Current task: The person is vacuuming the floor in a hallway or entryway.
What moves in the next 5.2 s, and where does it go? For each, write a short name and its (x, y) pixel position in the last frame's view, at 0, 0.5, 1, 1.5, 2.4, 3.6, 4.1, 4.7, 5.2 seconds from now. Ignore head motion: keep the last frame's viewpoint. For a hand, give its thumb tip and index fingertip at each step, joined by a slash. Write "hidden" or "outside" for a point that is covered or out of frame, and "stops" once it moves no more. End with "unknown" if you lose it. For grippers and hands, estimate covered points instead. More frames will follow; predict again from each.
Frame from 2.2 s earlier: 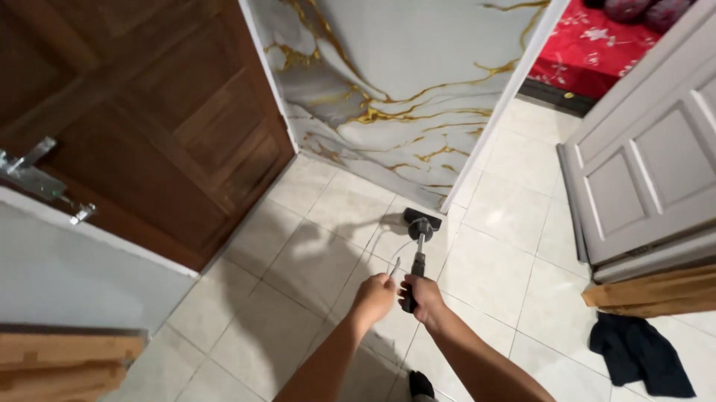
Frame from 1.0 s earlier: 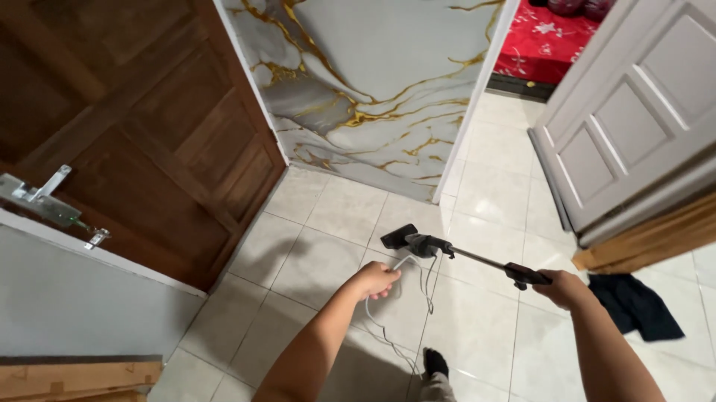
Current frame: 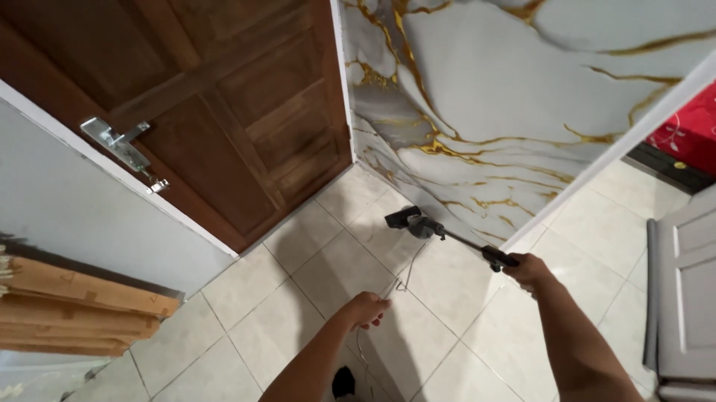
black stick vacuum cleaner: (450, 234) (414, 228) (426, 244) (400, 184) (416, 176) (354, 201) (305, 188) (293, 174) (308, 186)
gray vacuum power cord: (389, 294) (353, 261) (367, 259) (370, 240) (371, 240) (331, 251) (273, 214) (262, 247) (288, 244)
left hand: (389, 301)/(384, 310) (356, 266)/(343, 280) (368, 262)/(362, 273) (377, 245)/(376, 258) (375, 241)/(374, 256) (338, 253)/(339, 267) (271, 214)/(277, 233) (287, 207)/(281, 209) (310, 223)/(308, 227)
right hand: (504, 272)/(504, 268) (455, 274)/(456, 269) (500, 290)/(502, 276) (436, 206)/(441, 207) (473, 182)/(472, 179) (350, 252)/(350, 252) (343, 216)/(341, 218) (330, 258)/(334, 259) (280, 251)/(278, 257)

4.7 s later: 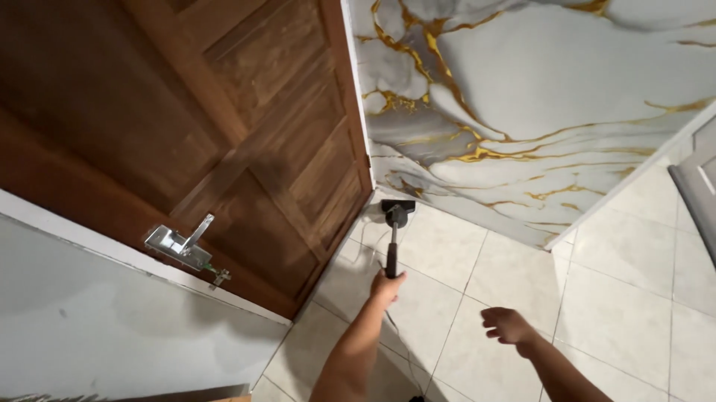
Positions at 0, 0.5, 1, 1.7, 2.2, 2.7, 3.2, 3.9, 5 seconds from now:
black stick vacuum cleaner: (394, 231) (411, 238) (394, 221) (366, 270) (369, 244) (372, 237) (348, 277) (367, 226) (370, 241)
gray vacuum power cord: (393, 324) (424, 312) (564, 305) (529, 278) (513, 282) (507, 314) (522, 311) (508, 300) (536, 253)
left hand: (404, 269)/(393, 273) (431, 278)/(428, 283) (395, 261)/(393, 265) (328, 313)/(318, 342) (342, 271)/(339, 290) (357, 267)/(352, 285) (300, 307)/(288, 324) (336, 241)/(322, 255) (339, 285)/(330, 289)
right hand: (486, 314)/(480, 312) (422, 324)/(418, 330) (582, 330)/(566, 319) (554, 300)/(540, 298) (528, 300)/(521, 299) (519, 330)/(513, 329) (537, 325)/(530, 325) (521, 316)/(516, 315) (555, 261)/(550, 260)

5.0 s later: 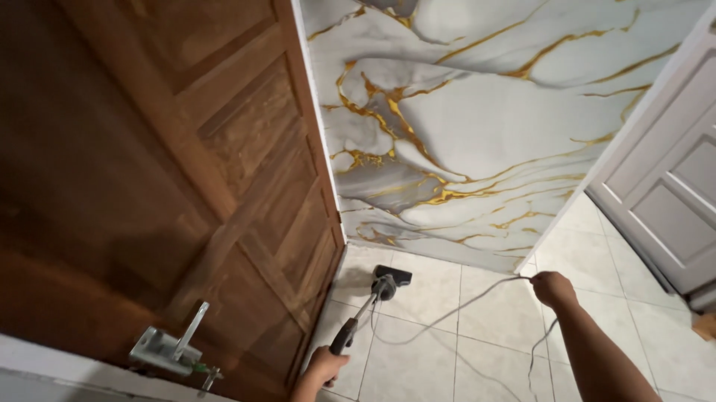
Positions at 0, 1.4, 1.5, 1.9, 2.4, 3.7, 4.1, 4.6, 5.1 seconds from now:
black stick vacuum cleaner: (370, 301) (361, 305) (369, 299) (402, 279) (400, 311) (427, 285) (438, 319) (405, 389) (415, 332)
gray vacuum power cord: (518, 278) (498, 314) (498, 317) (527, 342) (537, 341) (565, 359) (552, 344) (577, 366) (572, 365)
left hand: (349, 356)/(341, 362) (306, 357)/(303, 353) (321, 349)/(319, 346) (383, 325)/(377, 326) (365, 363)/(361, 363) (421, 314)/(415, 317) (429, 357)/(418, 364) outside (365, 362)/(359, 364)
right hand: (536, 281)/(530, 281) (513, 318)/(509, 317) (514, 321)/(510, 320) (546, 352)/(541, 349) (554, 344)/(550, 342) (583, 372)/(579, 358) (568, 352)/(566, 347) (592, 357)/(599, 357) (590, 362)/(595, 365)

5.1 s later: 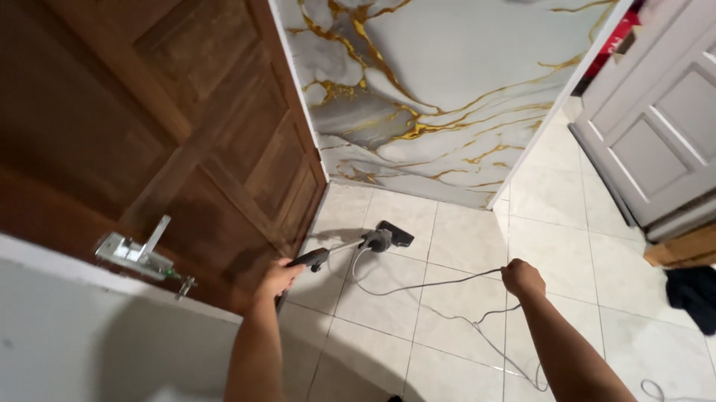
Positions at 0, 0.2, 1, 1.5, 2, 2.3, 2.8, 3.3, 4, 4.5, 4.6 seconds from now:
black stick vacuum cleaner: (351, 245) (368, 225) (402, 245) (379, 301) (413, 253) (428, 238) (403, 258) (373, 289) (431, 237) (418, 236) (412, 251)
gray vacuum power cord: (490, 271) (490, 267) (512, 275) (533, 289) (592, 279) (639, 299) (595, 290) (534, 280) (603, 301) (584, 293) (573, 293)
left hand: (303, 269)/(299, 271) (334, 243)/(329, 246) (386, 274)/(380, 283) (341, 345)/(330, 352) (405, 284)/(396, 293) (442, 269)/(439, 282) (377, 299)/(370, 315) (320, 339)/(311, 361) (445, 276)/(441, 289) (410, 283)/(402, 295) (386, 305)/(378, 320)
right hand: (504, 268)/(510, 271) (503, 267)/(509, 270) (524, 271)/(531, 272) (550, 287)/(561, 286) (628, 298)/(623, 305) (690, 319)/(680, 327) (637, 299)/(631, 301) (559, 288)/(559, 293) (635, 321)/(620, 317) (611, 310)/(598, 305) (596, 308)/(583, 303)

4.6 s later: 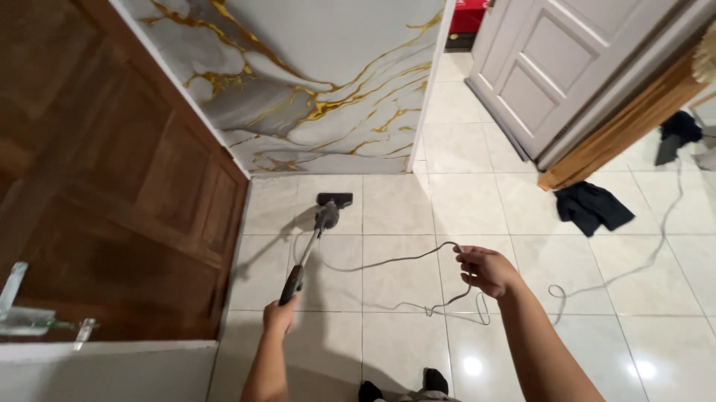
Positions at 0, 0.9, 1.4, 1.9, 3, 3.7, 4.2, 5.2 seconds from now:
black stick vacuum cleaner: (314, 236) (271, 282) (286, 222) (336, 230) (410, 285) (358, 234) (426, 285) (484, 306)
gray vacuum power cord: (447, 243) (379, 247) (360, 228) (389, 257) (414, 356) (291, 368) outside outside
left hand: (297, 295)/(291, 311) (212, 344)/(204, 366) (258, 265)/(255, 283) (345, 270)/(352, 285) (383, 341)/(393, 339) (280, 387)/(286, 387) (329, 397)/(336, 400) outside
right hand: (466, 253)/(457, 250) (396, 248)/(388, 249) (374, 229)/(368, 232) (396, 237)/(393, 238) (435, 320)/(442, 326) (378, 256)/(385, 251) (466, 306)/(463, 289) (532, 307)/(525, 292)

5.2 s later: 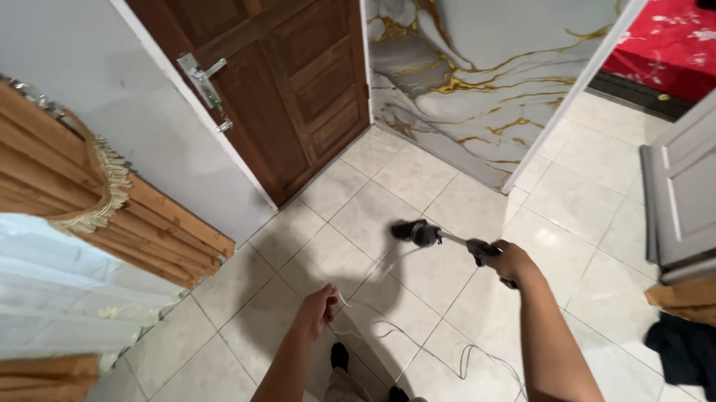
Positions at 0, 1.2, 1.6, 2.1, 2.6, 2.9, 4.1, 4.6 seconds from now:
black stick vacuum cleaner: (447, 236) (421, 360) (455, 371) (424, 282) (375, 254) (376, 291) (381, 299) (342, 252)
gray vacuum power cord: (342, 300) (284, 386) (292, 393) (303, 354) outside (278, 371) (296, 380) outside
left hand: (330, 285)/(336, 295) (288, 345)/(292, 358) (293, 353)/(298, 364) (289, 353)/(299, 353) (263, 378)/(270, 362) (263, 371)/(274, 357) (287, 369)/(299, 362) (268, 385)/(277, 371)
right hand: (482, 257)/(489, 252) outside outside (475, 313)/(475, 293) (382, 284)/(391, 275) (385, 323)/(395, 313) (433, 339)/(434, 317) (355, 285)/(361, 278)

